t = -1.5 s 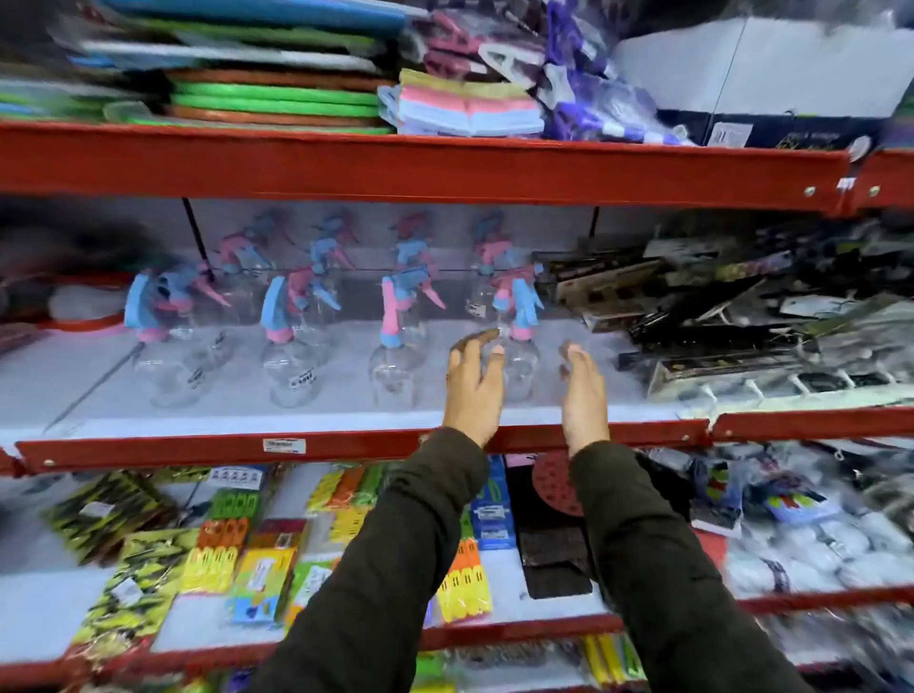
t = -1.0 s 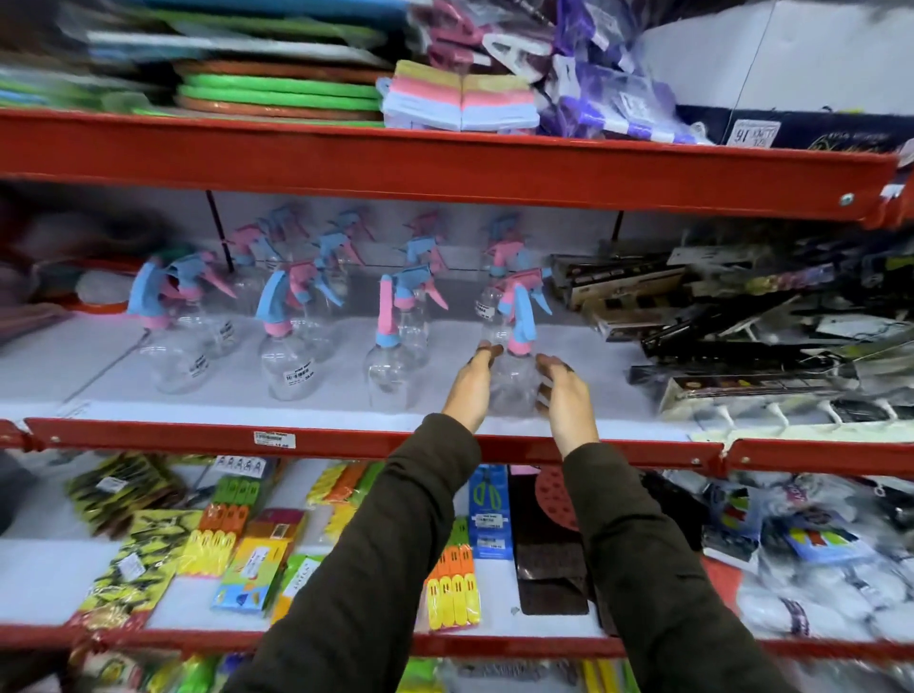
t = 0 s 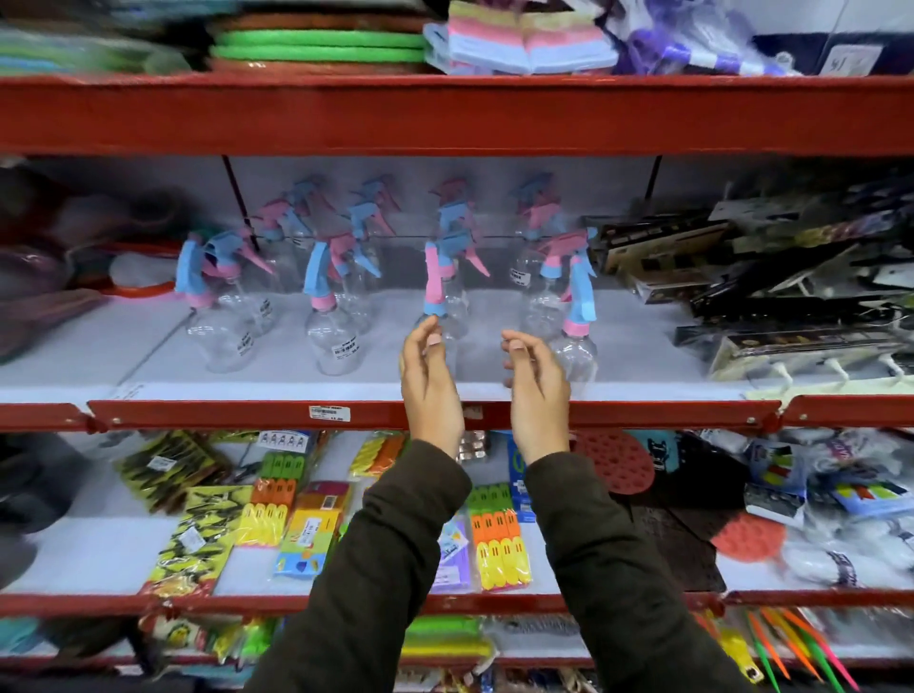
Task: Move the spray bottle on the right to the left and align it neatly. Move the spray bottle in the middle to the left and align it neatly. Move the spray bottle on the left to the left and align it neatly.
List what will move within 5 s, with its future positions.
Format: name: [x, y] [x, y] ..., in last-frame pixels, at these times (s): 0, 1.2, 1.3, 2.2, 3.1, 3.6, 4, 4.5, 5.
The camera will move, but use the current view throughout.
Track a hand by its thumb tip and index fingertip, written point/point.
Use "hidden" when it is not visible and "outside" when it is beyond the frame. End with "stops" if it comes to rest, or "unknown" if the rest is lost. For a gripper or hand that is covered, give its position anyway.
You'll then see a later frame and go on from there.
clear spray bottle with blue head and pink collar: [330, 323] [330, 323] [330, 323] [311, 333] [301, 346] stops
clear spray bottle with blue head and pink collar: [213, 320] [213, 320] [213, 320] [213, 320] [213, 320] [213, 319] [203, 333] [183, 346] [174, 346]
left hand: [434, 339]/[441, 321] [393, 343]/[397, 319] [366, 342]/[370, 317] [277, 328]/[291, 332] [186, 345]/[202, 325] [161, 299]/[205, 307] [149, 313]/[192, 317] [123, 332]/[167, 332] [111, 339]/[147, 341]
right hand: [513, 347]/[498, 338] [467, 341]/[461, 318] [457, 335]/[449, 316] [330, 338]/[329, 332] [269, 339]/[266, 324] [216, 322]/[223, 312] [209, 332]/[212, 328] [190, 343]/[205, 342] [182, 336]/[180, 338]

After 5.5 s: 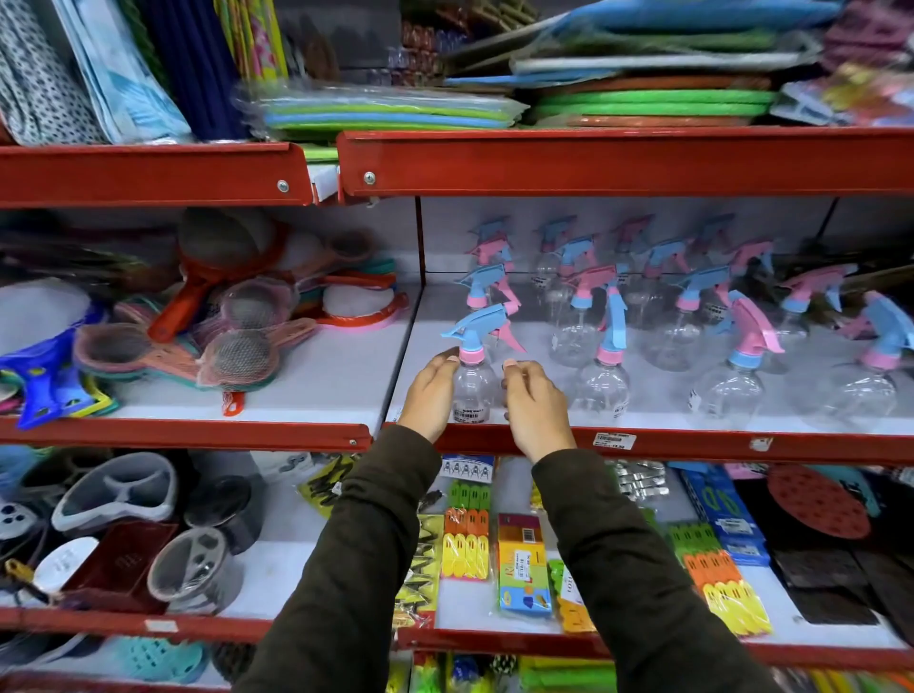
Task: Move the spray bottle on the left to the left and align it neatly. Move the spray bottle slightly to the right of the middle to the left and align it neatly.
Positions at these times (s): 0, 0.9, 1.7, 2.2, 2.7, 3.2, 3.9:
left hand: [454, 361]/[467, 353] [493, 393]/[502, 362] [596, 369]/[586, 364] [594, 368]/[585, 364] [621, 379]/[592, 356] [756, 397]/[727, 373] [743, 381]/[716, 364]
right hand: [509, 363]/[499, 375] [565, 393]/[558, 385] [637, 390]/[626, 371] [632, 385]/[624, 366] [681, 397]/[667, 370] [800, 389]/[779, 366] [799, 400]/[773, 380]

